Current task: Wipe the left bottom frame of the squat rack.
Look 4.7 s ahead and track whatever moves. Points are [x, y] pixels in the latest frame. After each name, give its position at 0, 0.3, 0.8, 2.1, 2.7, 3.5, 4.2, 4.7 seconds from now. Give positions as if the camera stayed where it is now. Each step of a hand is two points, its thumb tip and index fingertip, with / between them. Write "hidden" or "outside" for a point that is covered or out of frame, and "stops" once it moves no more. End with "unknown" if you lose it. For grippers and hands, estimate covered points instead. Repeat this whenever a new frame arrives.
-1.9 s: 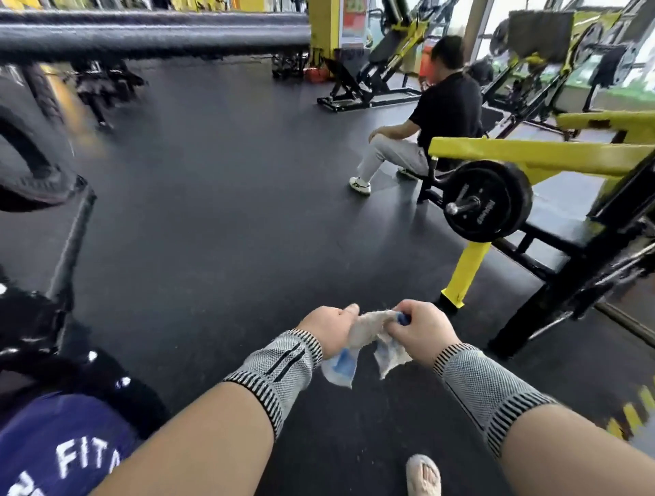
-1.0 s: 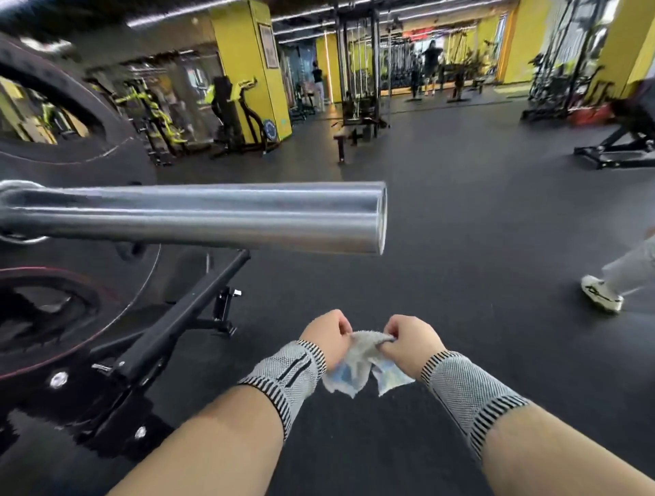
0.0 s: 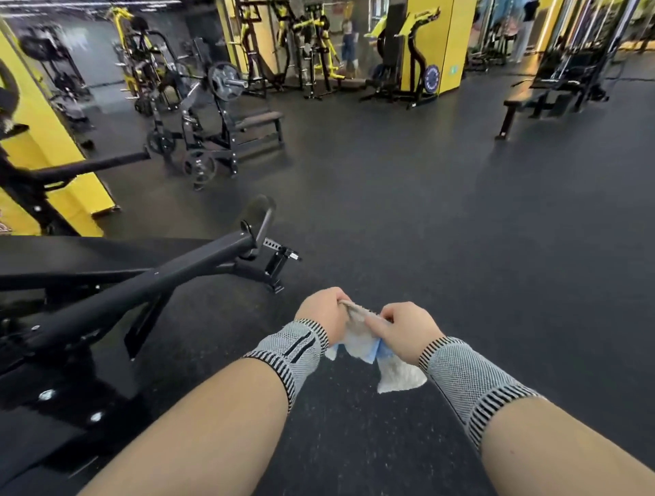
blue and white striped towel: [369, 346] [370, 263] [338, 210] [287, 280] [271, 277] stops
left hand: [338, 302]/[352, 306] [347, 241]/[344, 250] [325, 201]/[325, 206] [275, 277]/[273, 278] [268, 283]/[261, 273] [268, 284]/[264, 274] [274, 281]/[275, 282] [266, 284]/[266, 279]
right hand: [364, 316]/[385, 337] [384, 254]/[392, 256] [346, 206]/[344, 210] [281, 273]/[283, 278] [273, 277]/[267, 271] stops

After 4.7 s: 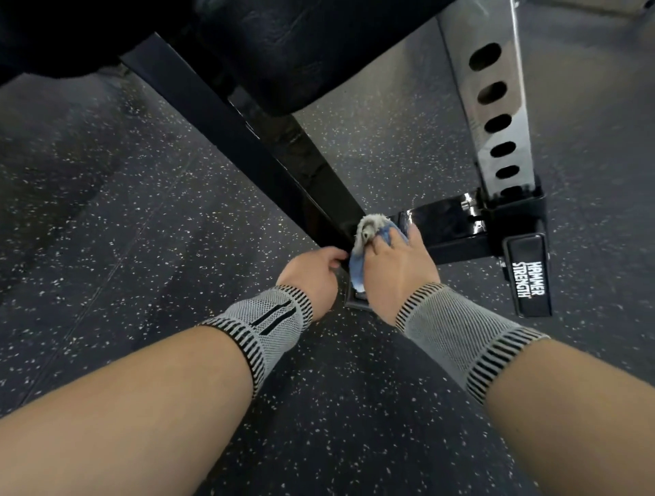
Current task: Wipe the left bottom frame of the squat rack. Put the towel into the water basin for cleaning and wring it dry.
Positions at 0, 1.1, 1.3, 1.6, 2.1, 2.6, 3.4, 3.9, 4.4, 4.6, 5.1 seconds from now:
blue and white striped towel: [367, 246] [369, 225] [368, 230] [355, 323] [379, 397] hidden hidden hidden hidden hidden outside
left hand: [327, 267]/[346, 247] [316, 274]/[338, 256] [314, 273]/[335, 254] [338, 273]/[351, 263] [369, 376]/[367, 377] unknown
right hand: [366, 267]/[367, 236] [366, 257]/[377, 205] [366, 251]/[370, 219] [360, 317]/[361, 312] [383, 426]/[371, 361] unknown

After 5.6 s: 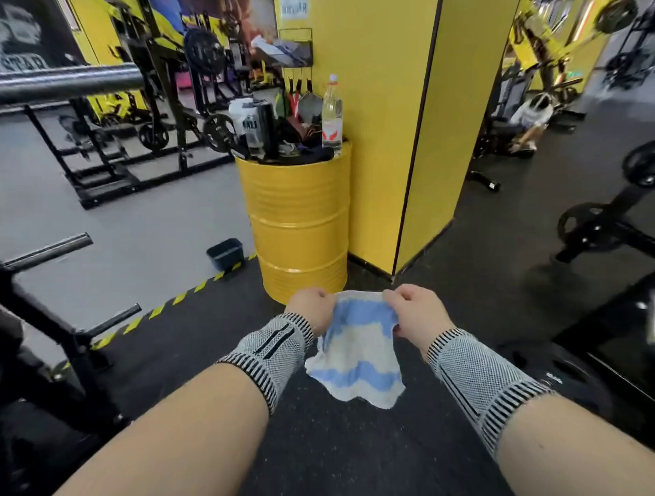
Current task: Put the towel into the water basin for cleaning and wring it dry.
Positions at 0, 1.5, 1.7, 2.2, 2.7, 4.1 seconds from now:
blue and white striped towel: [357, 346] [234, 177] [216, 170] [190, 163] [205, 151] [208, 192]
left hand: [327, 298]/[326, 311] [217, 156]/[221, 160] [202, 155]/[206, 158] [181, 149]/[184, 154] [202, 141]/[204, 146] [215, 189]/[212, 188]
right hand: [383, 290]/[391, 310] [235, 176]/[235, 181] [222, 171]/[224, 177] [197, 167]/[198, 173] [208, 155]/[212, 160] [205, 197]/[200, 194]

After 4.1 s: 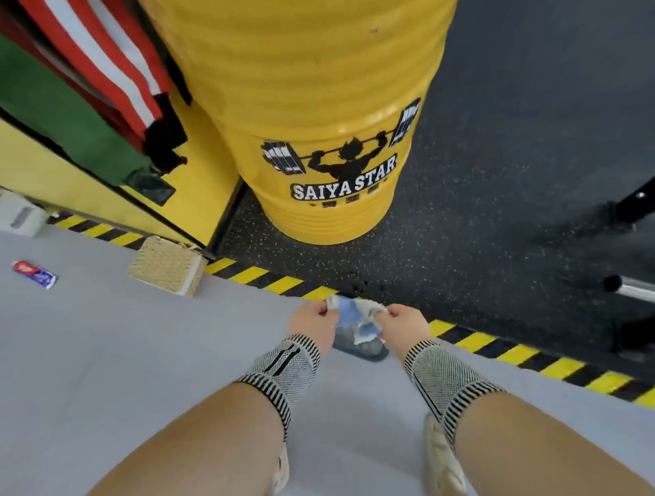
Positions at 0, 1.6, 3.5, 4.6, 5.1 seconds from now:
blue and white striped towel: [355, 318] [356, 326] [352, 325] hidden [348, 331]
left hand: [332, 305]/[332, 320] [347, 318]/[345, 316] [344, 316]/[342, 313] [345, 315]/[343, 314] [359, 313]/[358, 324]
right hand: [380, 316]/[385, 330] [362, 330]/[364, 329] [359, 334]/[362, 332] unknown

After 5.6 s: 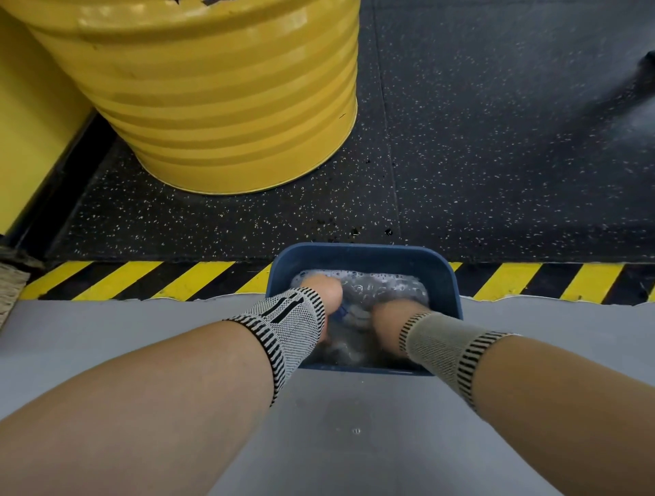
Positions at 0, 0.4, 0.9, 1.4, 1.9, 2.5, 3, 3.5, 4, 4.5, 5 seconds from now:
blue and white striped towel: [353, 316] [358, 319] [358, 281] [360, 316] [373, 308] [386, 299] [379, 278] hidden hidden hidden [382, 245]
left hand: [334, 290]/[330, 291] [368, 286]/[386, 305] [375, 307]/[375, 288] [375, 346]/[395, 333] [370, 299]/[365, 296] [385, 320]/[376, 323] [365, 287]/[358, 284] [389, 333]/[386, 327] [366, 284]/[363, 292] [361, 281]/[363, 262] [384, 237]/[385, 241]
right hand: [379, 327]/[384, 322] [379, 331]/[364, 332] [370, 288]/[364, 265] [362, 305]/[359, 277] [384, 297]/[386, 289] [382, 288]/[383, 277] [381, 286]/[382, 268] [379, 298]/[378, 271] [381, 279]/[384, 280] [372, 294]/[377, 298] [405, 222]/[401, 222]

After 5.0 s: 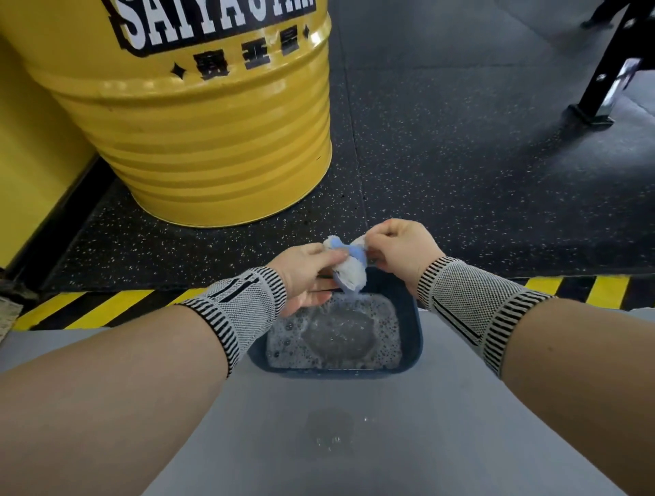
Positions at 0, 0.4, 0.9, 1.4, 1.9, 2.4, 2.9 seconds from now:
blue and white striped towel: [348, 262] [341, 217] [364, 223] [370, 222] [398, 253] [423, 298] [400, 326]
left hand: [349, 255]/[350, 258] [326, 211]/[311, 233] [356, 195]/[373, 190] [348, 187]/[362, 180] [340, 199]/[344, 196] [384, 225]/[379, 232] [394, 270]/[398, 258]
right hand: [366, 243]/[362, 242] [395, 192]/[391, 187] [378, 145]/[366, 150] [422, 168]/[408, 178] [459, 234]/[437, 214] [466, 329]/[455, 331] [410, 331]/[396, 335]

